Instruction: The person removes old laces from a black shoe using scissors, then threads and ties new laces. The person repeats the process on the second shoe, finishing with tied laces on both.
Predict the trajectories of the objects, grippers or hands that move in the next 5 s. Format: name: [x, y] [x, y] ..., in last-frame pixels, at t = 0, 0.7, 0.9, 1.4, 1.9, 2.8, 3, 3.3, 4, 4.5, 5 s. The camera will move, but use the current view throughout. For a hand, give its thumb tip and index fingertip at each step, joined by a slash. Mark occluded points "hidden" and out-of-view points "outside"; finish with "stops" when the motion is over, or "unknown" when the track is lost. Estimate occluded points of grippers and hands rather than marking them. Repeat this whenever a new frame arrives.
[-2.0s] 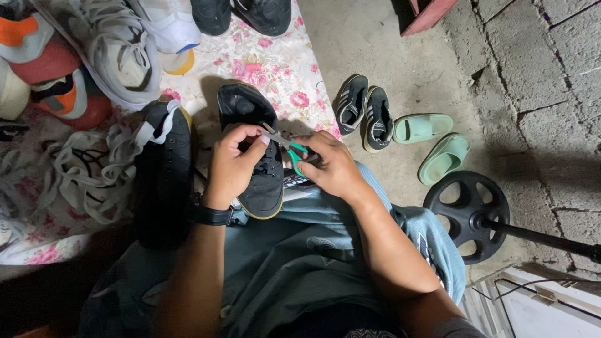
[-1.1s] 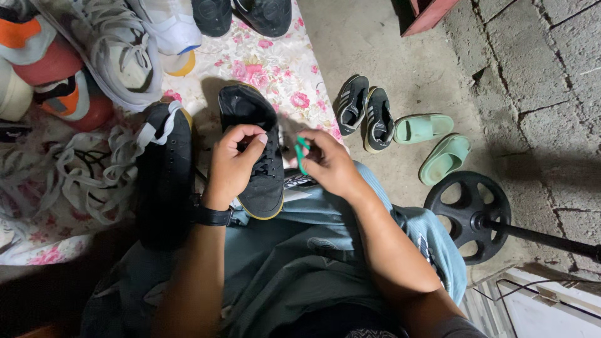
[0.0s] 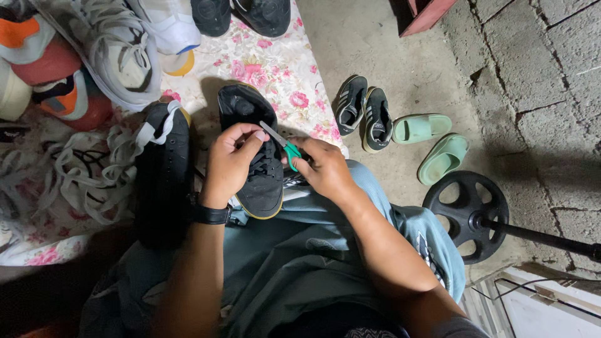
green-handled scissors: [286, 146] [299, 144] [286, 144] [283, 144] [293, 146] [314, 120] [309, 114] [295, 118] [286, 124] [282, 121] [282, 121]
black shoelace: [264, 155] [263, 155] [262, 154] [262, 154] [261, 154] [259, 152] [259, 152] [252, 150] [238, 144] [243, 147] [249, 143]
left hand: [261, 136]/[265, 135] [260, 137]/[263, 136] [259, 136]/[262, 134] [257, 137]/[262, 134] [257, 134]/[261, 131] [246, 133]/[246, 125] [243, 160]/[233, 134] [240, 154]/[234, 143] [196, 144]/[198, 132] [203, 133]/[216, 126] [217, 133]/[231, 130]
right hand: [293, 162]/[291, 141] [300, 149]/[300, 131] [295, 164]/[295, 139] [287, 162]/[290, 137] [294, 155]/[292, 136] [312, 133]/[323, 118] [311, 128]/[322, 117] [298, 128]/[306, 122] [297, 139]/[301, 128] [256, 160]/[261, 154] [253, 153]/[258, 150]

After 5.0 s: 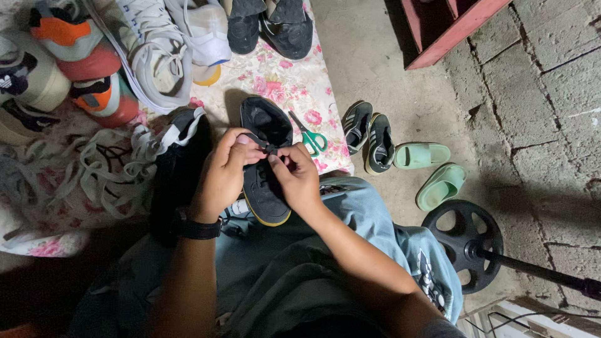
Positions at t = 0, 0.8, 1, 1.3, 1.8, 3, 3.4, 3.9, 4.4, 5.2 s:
left hand: [243, 138]/[254, 137] [206, 139]/[212, 132] [205, 136]/[209, 128] [203, 134]/[207, 126] [274, 152]/[274, 133] [265, 153]/[262, 146] [267, 154]/[262, 145] [265, 152]/[260, 143] [250, 149]/[246, 146] [236, 145]/[232, 138]
right hand: [271, 160]/[276, 158] [312, 152]/[312, 156] [320, 154]/[318, 156] [320, 153]/[320, 156] [309, 151]/[306, 144] [293, 155]/[296, 150] [298, 152]/[300, 146] [300, 150]/[302, 143] [298, 145]/[298, 139] [313, 143]/[313, 138]

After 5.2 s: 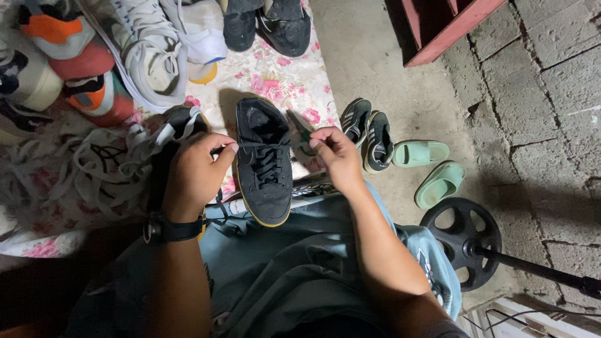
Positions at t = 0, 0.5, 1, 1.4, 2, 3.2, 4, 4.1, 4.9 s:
black shoelace: [269, 147] [294, 157] [273, 146] [272, 146] [268, 149] [269, 151] [272, 151] [271, 149] [268, 153]
left hand: [234, 146]/[230, 138] [292, 157]/[292, 146] [269, 147]/[269, 133] [268, 144]/[265, 132] [242, 141]/[240, 130] [240, 166]/[243, 166] [266, 155]/[259, 150] [265, 154]/[259, 138] [266, 151]/[263, 143]
right hand: [313, 142]/[313, 138] [305, 163]/[305, 155] [279, 148]/[277, 140] [276, 149]/[277, 145] [280, 149]/[281, 149] [286, 145]/[284, 149] [277, 150]/[282, 150] [275, 151]/[279, 148] [270, 160]/[273, 151]

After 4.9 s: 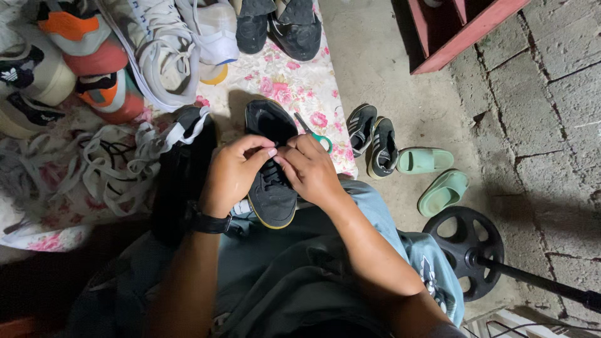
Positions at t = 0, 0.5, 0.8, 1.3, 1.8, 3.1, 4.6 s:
left hand: [273, 152]/[270, 144] [276, 158]/[274, 152] [273, 157]/[273, 150] [271, 155]/[275, 149] [258, 147]/[255, 129] [279, 158]/[265, 146] [269, 159]/[266, 145]
right hand: [276, 161]/[279, 152] [291, 153]/[297, 144] [292, 167]/[297, 159] [288, 158]/[289, 158] [306, 159]/[304, 159] [295, 144]/[290, 134] [279, 135]/[276, 123]

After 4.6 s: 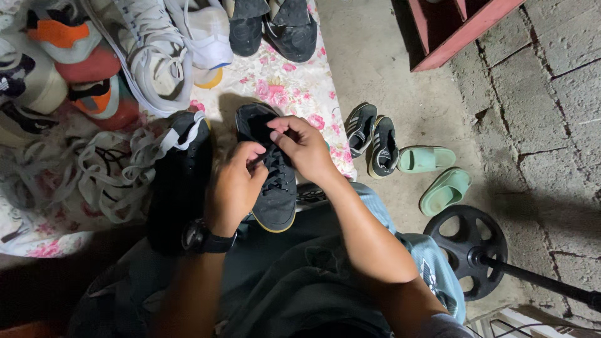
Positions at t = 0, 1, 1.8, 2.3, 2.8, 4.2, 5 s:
left hand: [263, 161]/[259, 147] [254, 163]/[253, 148] [251, 158]/[249, 149] [249, 158]/[249, 147] [249, 155]/[247, 144] [272, 160]/[267, 146] [269, 160]/[263, 147]
right hand: [273, 136]/[269, 125] [277, 152]/[279, 142] [281, 163]/[289, 160] [281, 166]/[286, 158] [287, 163]/[290, 158] [287, 150]/[286, 145] [304, 146]/[303, 142]

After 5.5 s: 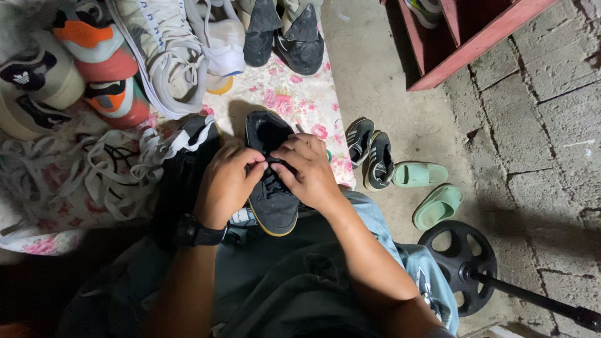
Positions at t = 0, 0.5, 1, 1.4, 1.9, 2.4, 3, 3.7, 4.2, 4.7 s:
black shoelace: [269, 162] [269, 160] [275, 159] [276, 157] [275, 157] [276, 156] [275, 159] [272, 162] [270, 162] [286, 155]
left hand: [265, 165]/[257, 161] [258, 162]/[251, 155] [263, 163]/[257, 155] [264, 163]/[263, 154] [260, 158]/[258, 141] [259, 155]/[252, 140] [249, 156]/[247, 143] [267, 162]/[261, 158] [264, 165]/[257, 162] [279, 162]/[276, 151]
right hand: [274, 169]/[274, 153] [277, 164]/[279, 156] [292, 161]/[295, 162] [293, 151]/[293, 162] [294, 155]/[293, 165] [300, 156]/[298, 164] [306, 153]/[314, 142] [279, 165]/[280, 155] [278, 165]/[280, 156] [308, 144]/[304, 136]

